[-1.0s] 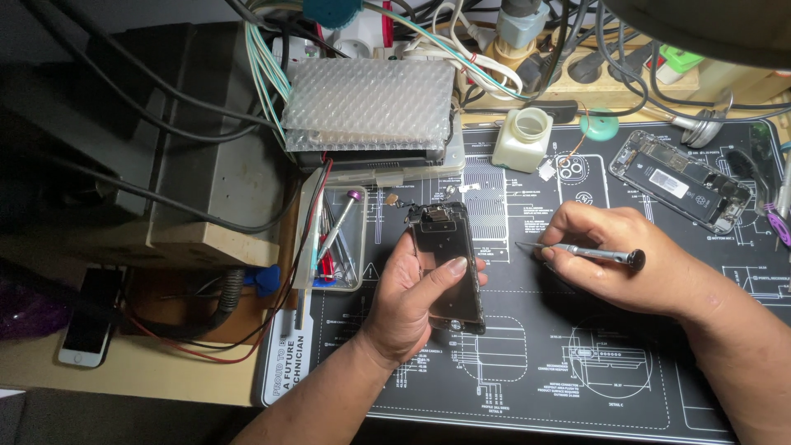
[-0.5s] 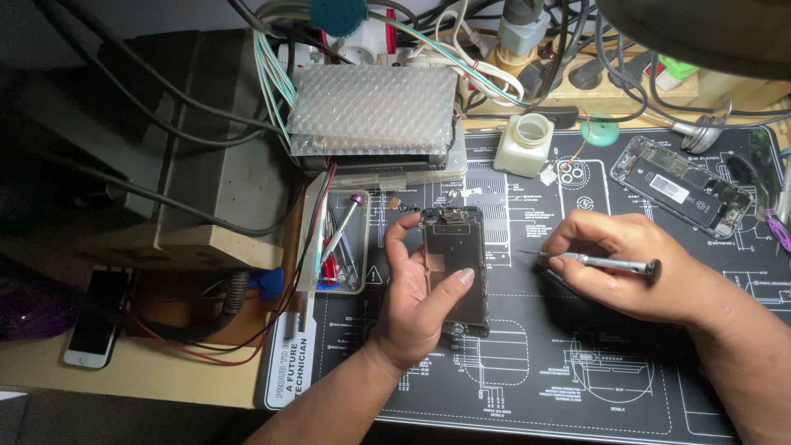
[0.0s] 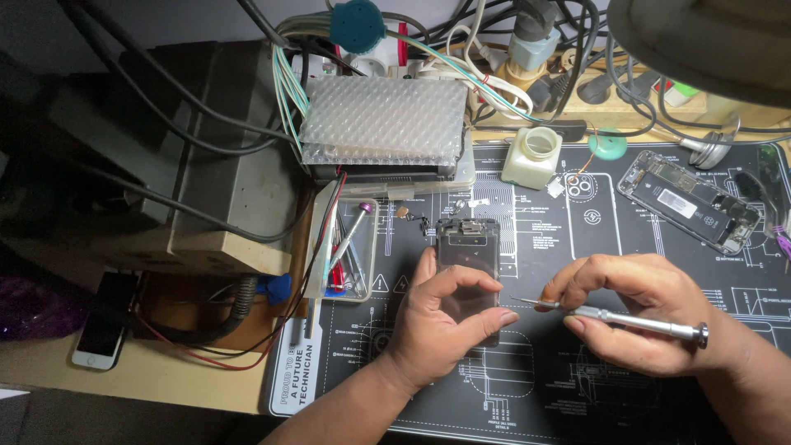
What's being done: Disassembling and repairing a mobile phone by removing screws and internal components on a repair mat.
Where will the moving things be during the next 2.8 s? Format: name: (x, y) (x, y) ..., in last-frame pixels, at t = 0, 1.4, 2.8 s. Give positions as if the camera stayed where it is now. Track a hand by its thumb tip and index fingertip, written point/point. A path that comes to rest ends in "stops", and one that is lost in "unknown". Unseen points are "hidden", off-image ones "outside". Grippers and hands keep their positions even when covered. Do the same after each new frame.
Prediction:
black phone screen assembly: (468, 278) (475, 284) (454, 270)
silver precision screwdriver: (615, 318) (601, 325) (594, 310)
left hand: (511, 316)/(494, 294) (510, 313)/(500, 308) (460, 277)/(444, 251)
right hand: (573, 321)/(572, 312) (559, 328)/(560, 324) (557, 311)/(555, 303)

